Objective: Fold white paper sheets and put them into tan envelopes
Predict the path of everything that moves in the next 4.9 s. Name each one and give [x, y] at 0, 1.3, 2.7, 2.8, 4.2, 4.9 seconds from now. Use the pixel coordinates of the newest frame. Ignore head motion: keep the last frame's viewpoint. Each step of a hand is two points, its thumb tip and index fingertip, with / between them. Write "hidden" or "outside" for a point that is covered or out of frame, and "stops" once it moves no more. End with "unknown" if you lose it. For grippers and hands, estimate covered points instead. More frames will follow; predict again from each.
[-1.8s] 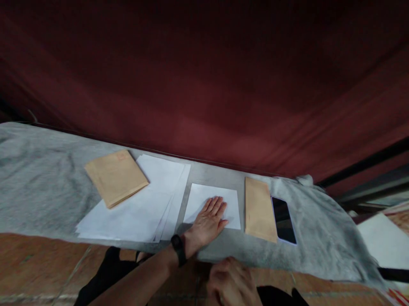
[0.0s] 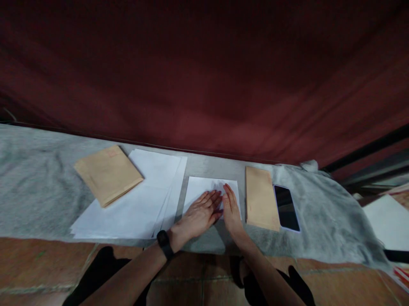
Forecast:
left hand: [219, 214]/[222, 198] [238, 239]/[241, 217] [211, 213]/[202, 192] [213, 213]/[206, 193] [207, 193]/[206, 179] [208, 193]/[208, 179]
right hand: [226, 197]/[223, 186] [241, 190]/[236, 186] [221, 199]/[231, 184] [220, 199]/[229, 184] [219, 199]/[228, 185] [218, 194]/[224, 182]

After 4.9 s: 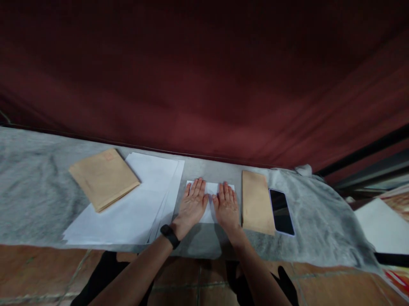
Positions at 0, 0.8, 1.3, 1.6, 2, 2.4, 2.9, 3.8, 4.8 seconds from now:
left hand: [205, 196]/[205, 182] [204, 210]/[207, 193] [202, 212]/[197, 193] [207, 207]/[211, 195] [204, 200]/[210, 190] [206, 198]/[209, 187] [220, 237]/[226, 218] [223, 255]/[228, 227] [206, 213]/[198, 192]
right hand: [215, 197]/[221, 185] [211, 211]/[216, 195] [215, 214]/[227, 197] [211, 212]/[211, 196] [198, 235]/[200, 213] [198, 252]/[193, 228] [222, 209]/[219, 196] [220, 197]/[224, 185] [215, 210]/[225, 194]

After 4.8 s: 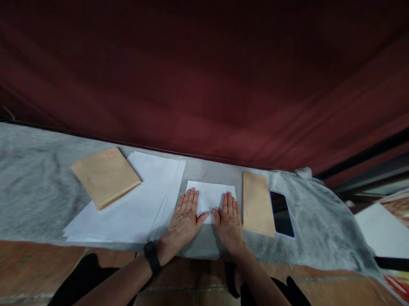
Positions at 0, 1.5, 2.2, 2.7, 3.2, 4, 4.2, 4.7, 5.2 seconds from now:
left hand: [206, 214]/[198, 192] [213, 212]/[214, 194] [234, 233]/[242, 218] [231, 208]/[235, 196] [231, 212]/[236, 201] [238, 271]/[240, 235] [233, 265]/[231, 235] [222, 247]/[215, 211] [216, 237]/[205, 206]
right hand: [215, 211]/[226, 195] [200, 246]/[202, 223] [198, 259]/[198, 235] [202, 260]/[197, 231] [226, 224]/[218, 223] [231, 208]/[224, 204] [229, 209]/[222, 203] [217, 219]/[216, 202] [217, 219]/[225, 201]

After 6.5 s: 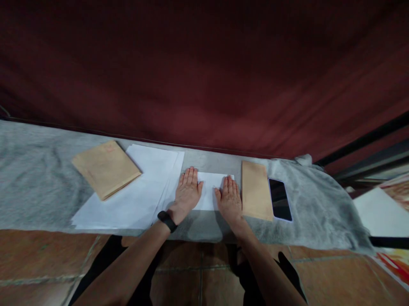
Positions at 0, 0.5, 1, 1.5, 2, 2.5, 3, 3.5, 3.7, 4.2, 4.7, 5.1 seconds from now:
folded white paper sheet: [210, 191] [210, 191] [210, 190] [234, 171] [208, 187] [207, 197] stops
left hand: [200, 183]/[196, 170] [191, 180]/[187, 169] [194, 178]/[190, 178] [197, 169]/[194, 163] [193, 187]/[192, 169] unknown
right hand: [218, 190]/[226, 178] [199, 212]/[205, 192] [197, 212]/[204, 190] [240, 183]/[238, 170] [230, 191]/[234, 183] [233, 206]/[231, 197] [217, 204]/[219, 188] [214, 207]/[215, 191] [215, 207]/[220, 191] [217, 209]/[225, 192] [212, 195]/[212, 182] [210, 192]/[212, 180]

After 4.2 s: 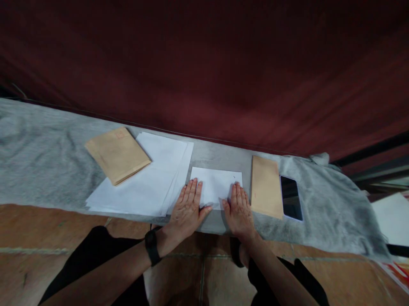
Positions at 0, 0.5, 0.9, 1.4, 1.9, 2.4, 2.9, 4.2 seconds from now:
left hand: [209, 207]/[201, 184] [214, 191]/[218, 176] [212, 186]/[214, 172] [209, 184]/[202, 169] [212, 196]/[210, 177] [214, 212]/[213, 190] [214, 217]/[207, 190] [213, 188]/[216, 174]
right hand: [224, 202]/[234, 185] [220, 188]/[221, 175] [218, 185]/[220, 173] [223, 186]/[234, 174] [222, 193]/[231, 177] [223, 203]/[231, 186] [223, 205]/[234, 188] [219, 187]/[220, 175]

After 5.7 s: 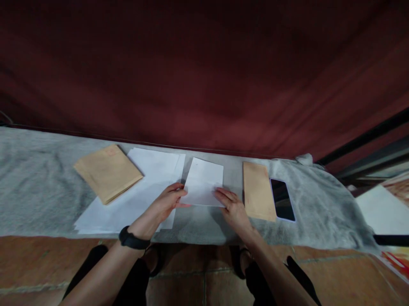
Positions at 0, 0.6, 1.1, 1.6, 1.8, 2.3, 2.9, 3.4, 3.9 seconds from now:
folded white paper sheet: [204, 184] [207, 188] [207, 189] [208, 191] stops
left hand: [189, 192]/[185, 187] [193, 198]/[191, 200] [193, 188]/[187, 195] [192, 189]/[190, 193] [191, 189]/[190, 192] [191, 188]/[189, 190] [191, 189]/[189, 184] [205, 195]/[205, 181] [216, 213]/[208, 189]
right hand: [224, 205]/[213, 191] [222, 199]/[219, 197] [223, 194]/[223, 190] [224, 196]/[228, 184] [224, 196]/[226, 185] [223, 196]/[223, 189] [207, 201]/[211, 186] [209, 202]/[211, 187] [214, 204]/[214, 188]

